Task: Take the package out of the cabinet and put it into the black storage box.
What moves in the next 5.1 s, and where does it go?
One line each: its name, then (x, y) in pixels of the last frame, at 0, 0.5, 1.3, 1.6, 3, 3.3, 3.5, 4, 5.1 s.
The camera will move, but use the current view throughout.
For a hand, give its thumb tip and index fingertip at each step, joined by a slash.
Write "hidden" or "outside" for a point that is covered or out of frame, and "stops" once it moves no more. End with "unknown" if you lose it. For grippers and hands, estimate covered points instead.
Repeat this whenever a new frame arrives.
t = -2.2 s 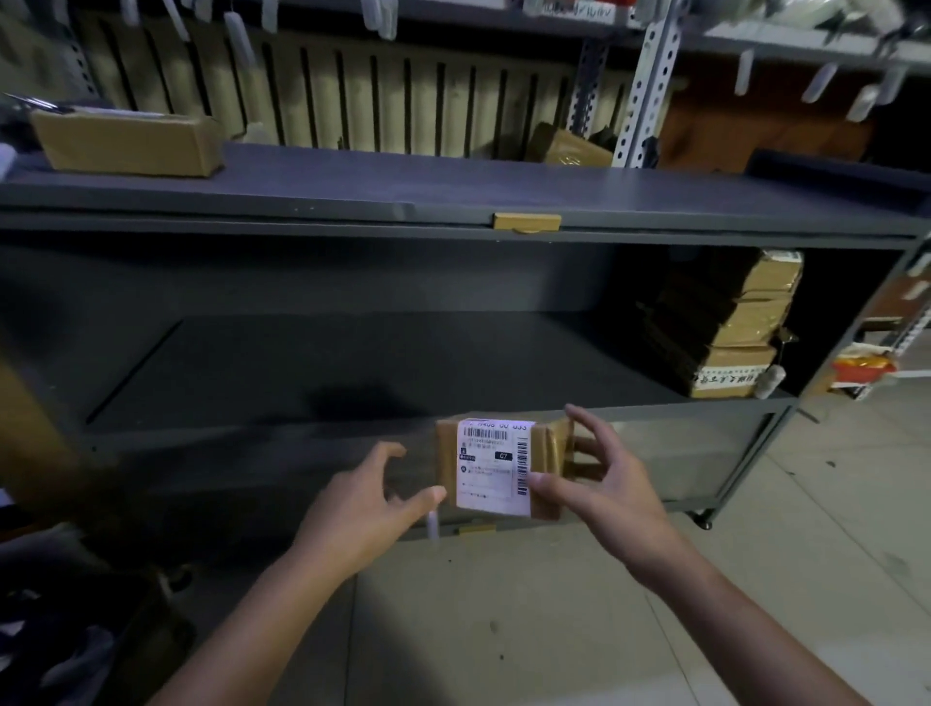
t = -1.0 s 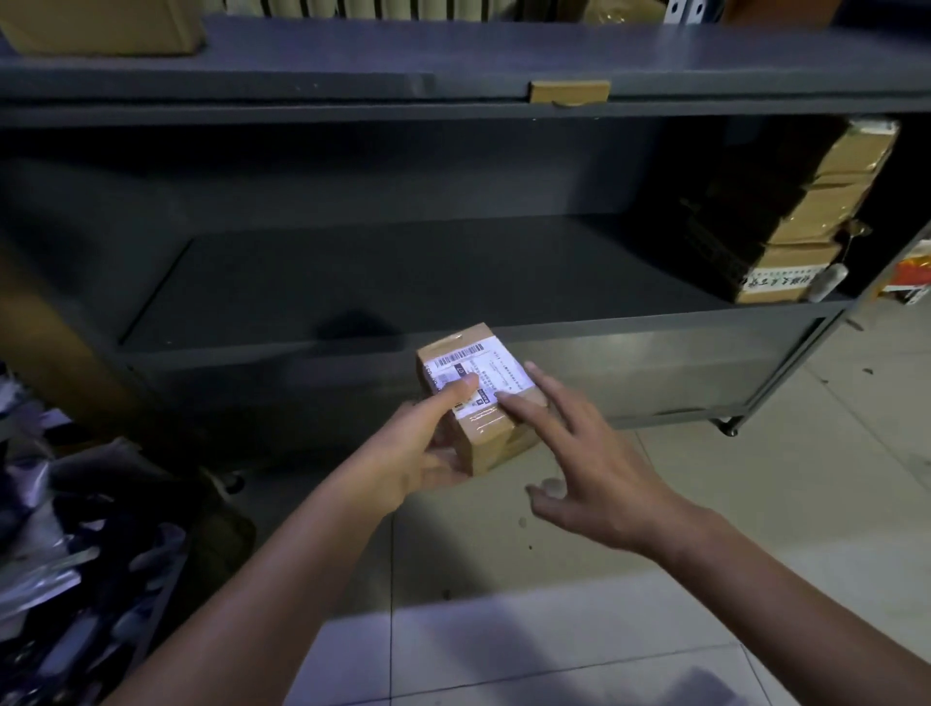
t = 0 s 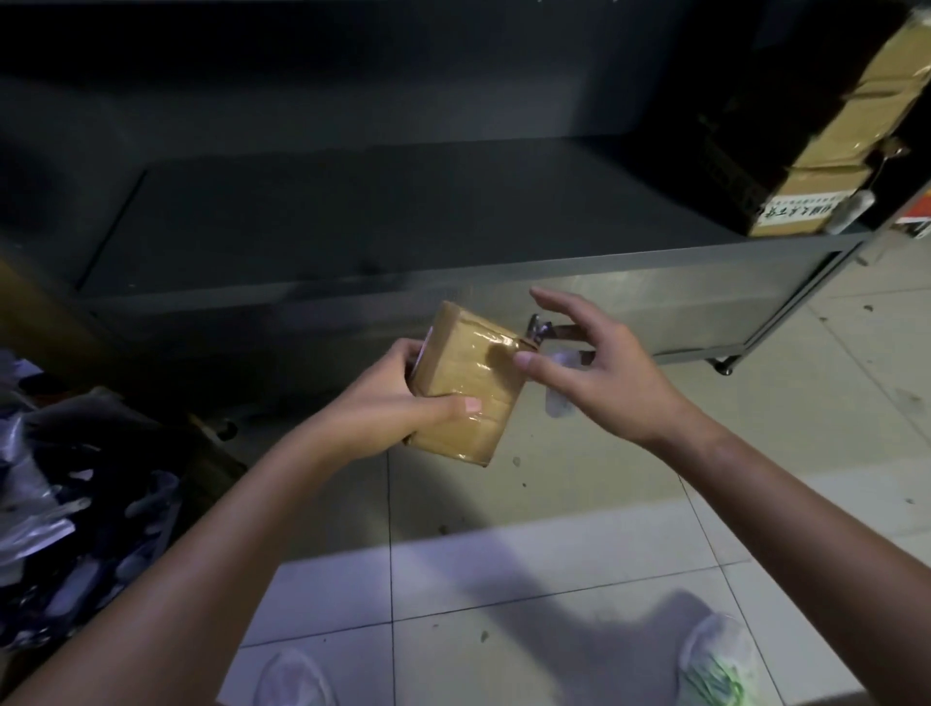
small taped cardboard box with printed white label: (468, 383) (455, 401) (468, 356) (486, 380) (115, 423) (28, 502) outside outside outside
left hand: (478, 406)/(443, 348) (443, 359)/(470, 392) (424, 323)/(435, 317) (445, 356)/(448, 348) (50, 387)/(55, 395) outside outside outside outside
right hand: (519, 356)/(531, 285) (494, 423)/(491, 316) (507, 338)/(530, 297) (508, 326)/(531, 299) (167, 414)/(159, 371) (90, 469)/(65, 441) (31, 504)/(19, 491) outside outside

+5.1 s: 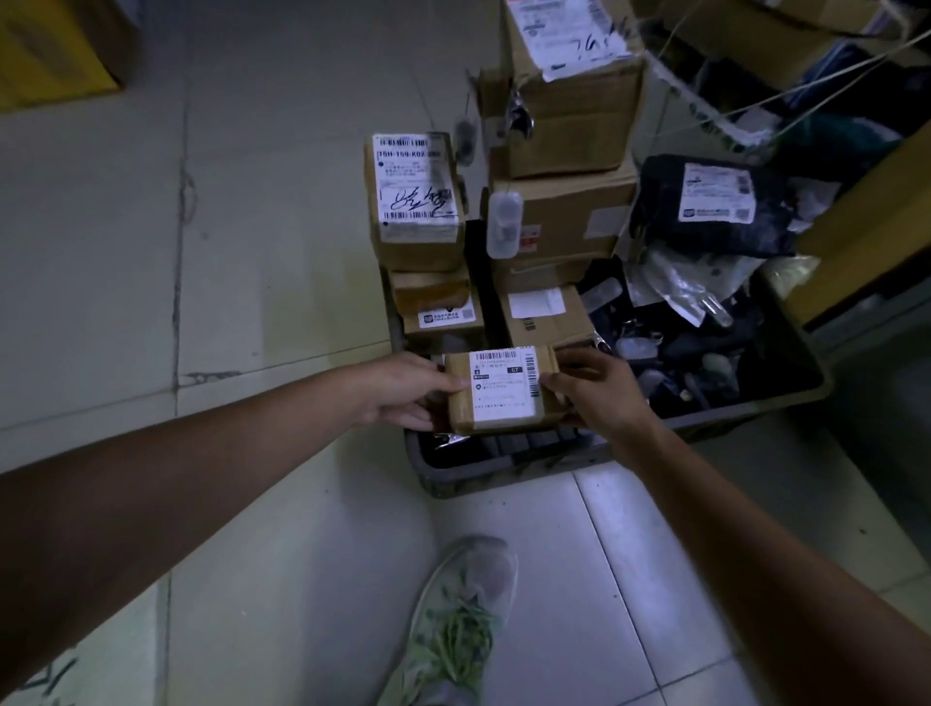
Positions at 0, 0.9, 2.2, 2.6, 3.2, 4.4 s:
small taped cardboard box with printed white label: (503, 389) (513, 407) (520, 424) stops
left hand: (472, 382)/(463, 384) (479, 415)/(473, 408) (537, 370)/(526, 348) (847, 343)/(811, 306) unknown
right hand: (542, 377)/(543, 360) (547, 405)/(556, 384) (643, 360)/(638, 354) outside unknown

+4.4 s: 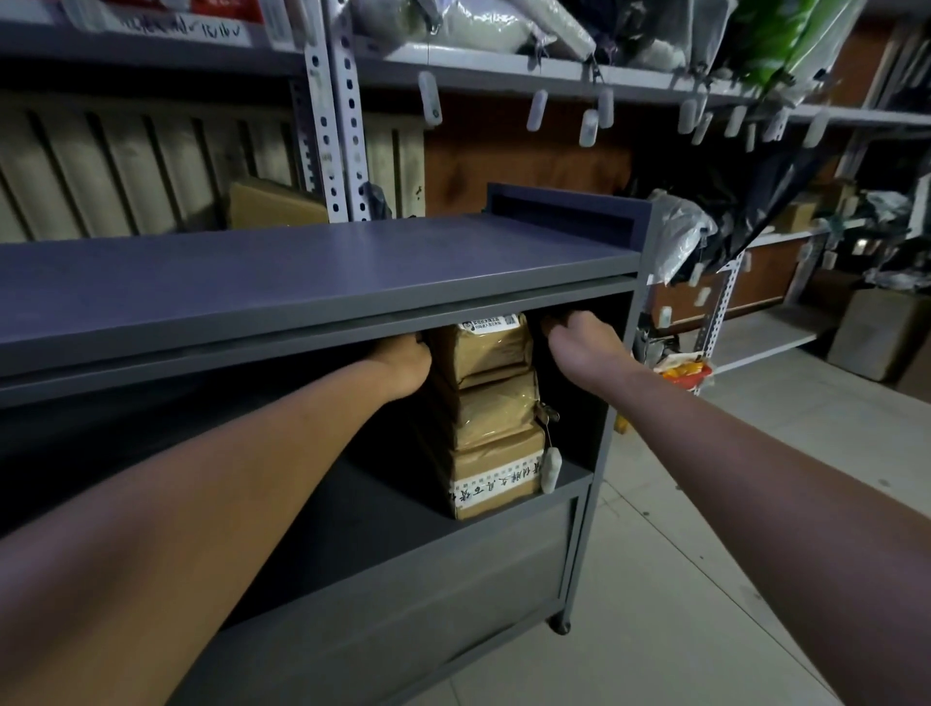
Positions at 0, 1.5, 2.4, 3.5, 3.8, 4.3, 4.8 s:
small crumpled cardboard package with handwritten label: (484, 346) (120, 699) outside outside outside outside outside
left hand: (420, 340)/(424, 338) outside unknown
right hand: (553, 325)/(556, 344) outside/(164, 676) outside unknown

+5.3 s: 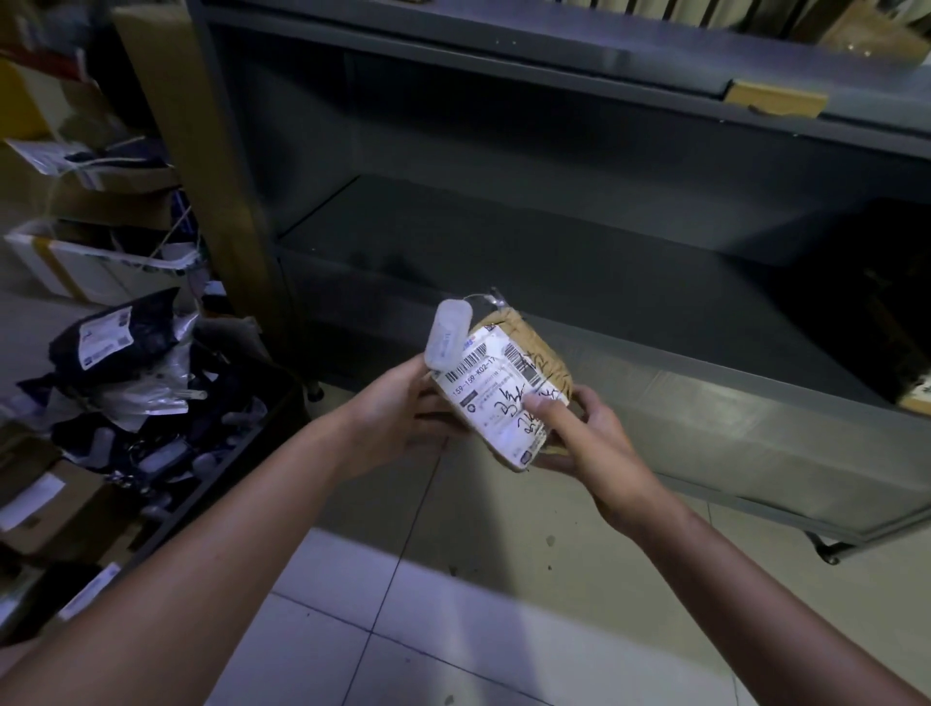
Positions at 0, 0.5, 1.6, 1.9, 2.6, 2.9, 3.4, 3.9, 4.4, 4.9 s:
small crumpled cardboard package with handwritten label: (502, 389) (499, 411) (459, 387) (429, 390) (192, 412) (92, 441) outside outside (36, 586) (61, 579)
left hand: (448, 348)/(481, 385) (390, 345)/(406, 343) (451, 367)/(448, 360) (401, 364)/(410, 371) (168, 414)/(182, 400) (72, 446)/(66, 439) outside outside (22, 598)/(33, 596) (42, 587)/(47, 593)
right hand: (520, 399)/(535, 385) (526, 396)/(534, 368) (493, 394)/(501, 372) (468, 390)/(471, 372) (235, 389)/(247, 382) (135, 411)/(146, 405) (33, 491)/(43, 490) (25, 531)/(48, 521) (61, 551)/(71, 543) (91, 545)/(99, 542)

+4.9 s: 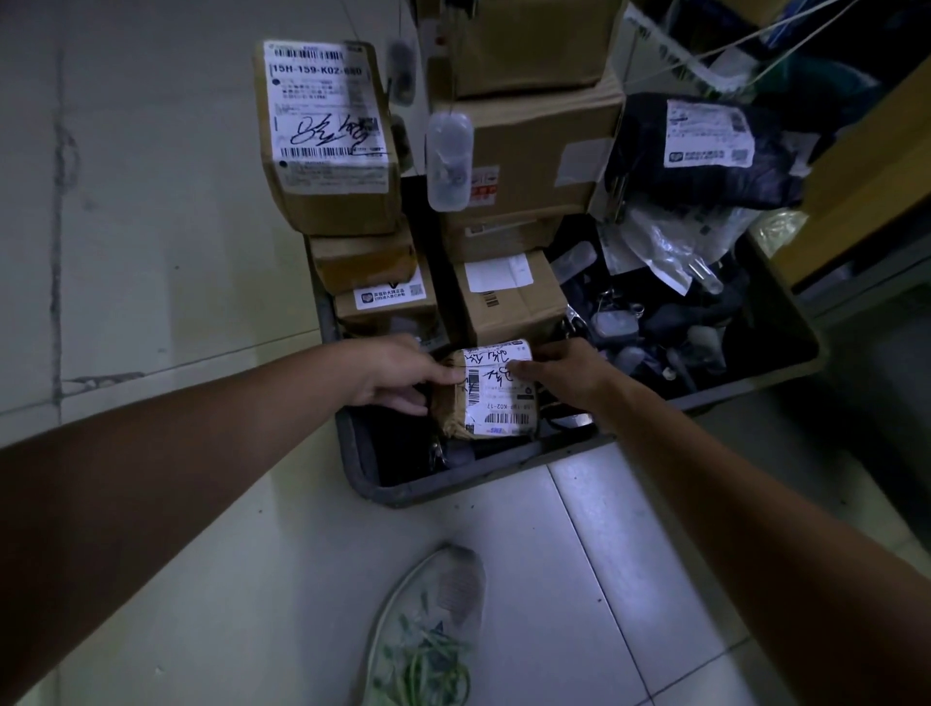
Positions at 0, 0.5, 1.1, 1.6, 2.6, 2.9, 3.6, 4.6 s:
small crumpled cardboard package with handwritten label: (489, 390) (510, 382) stops
left hand: (466, 379)/(451, 375) (480, 337)/(464, 320) outside unknown
right hand: (515, 369)/(513, 367) (592, 318)/(600, 326) outside unknown

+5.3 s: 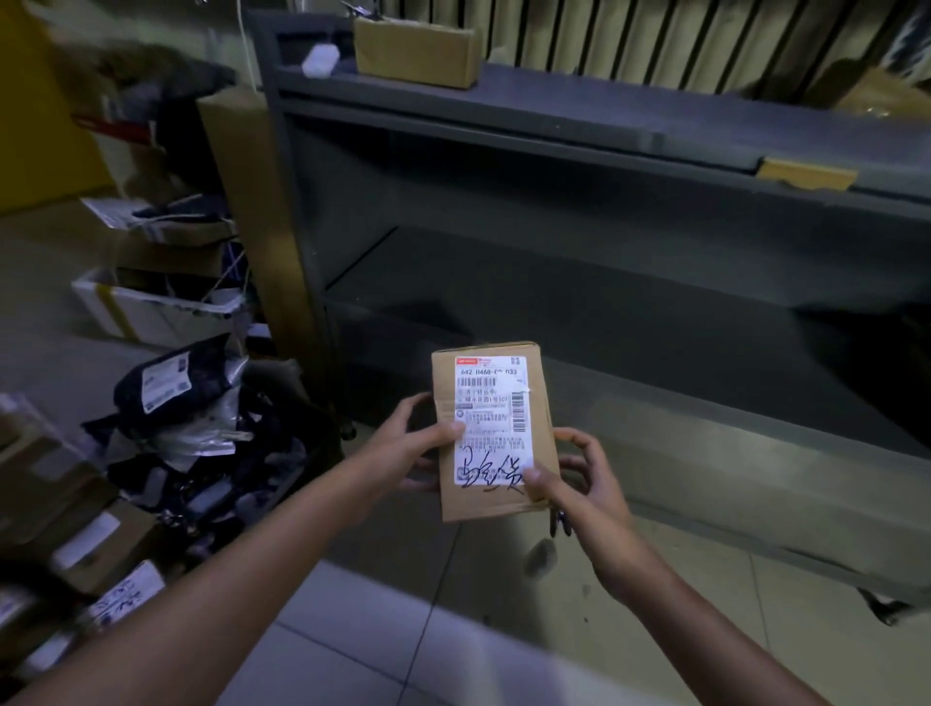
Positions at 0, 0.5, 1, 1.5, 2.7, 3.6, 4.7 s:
larger cardboard box with red-marked handwritten label: (493, 429) (502, 417) (514, 400) (524, 441) (500, 483) (521, 463) (473, 425)
left hand: (468, 427)/(441, 393) (473, 424)/(471, 394) (486, 449)/(466, 365) (470, 475)/(512, 407) (471, 427)/(468, 441) (456, 511)/(478, 411) (444, 409)/(443, 438)
right hand: (526, 472)/(545, 431) (533, 460)/(552, 407) (579, 409)/(544, 419) (557, 424)/(548, 436) (557, 435)/(539, 418) (555, 438)/(531, 455) (552, 488)/(535, 411)

